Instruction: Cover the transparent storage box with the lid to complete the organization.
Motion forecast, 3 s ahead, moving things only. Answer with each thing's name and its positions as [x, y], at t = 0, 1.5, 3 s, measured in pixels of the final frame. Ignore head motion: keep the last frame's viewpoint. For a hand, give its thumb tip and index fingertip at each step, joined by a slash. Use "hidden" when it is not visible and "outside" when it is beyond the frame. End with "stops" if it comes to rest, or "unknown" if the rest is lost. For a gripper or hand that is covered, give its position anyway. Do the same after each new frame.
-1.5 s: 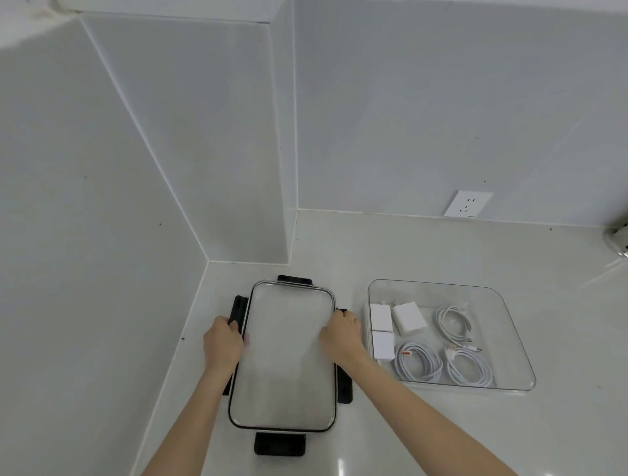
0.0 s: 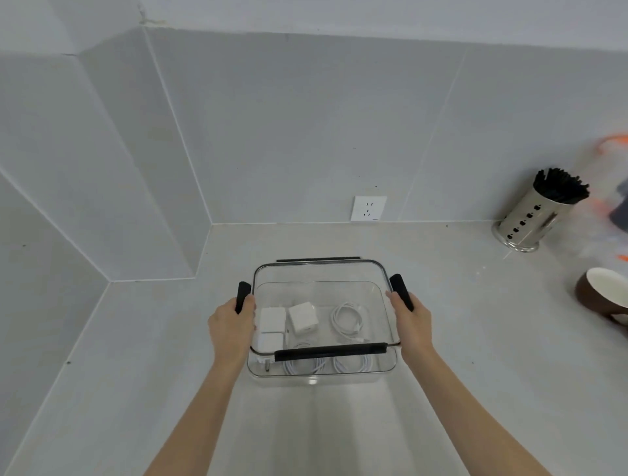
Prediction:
transparent lid with black latches: [322, 304] [320, 326] [321, 328]
left hand: [248, 296]/[252, 317] [251, 313]/[246, 312] [320, 375]/[302, 313]
right hand: [391, 293]/[386, 296] [393, 314]/[388, 317] [344, 293]/[347, 272]

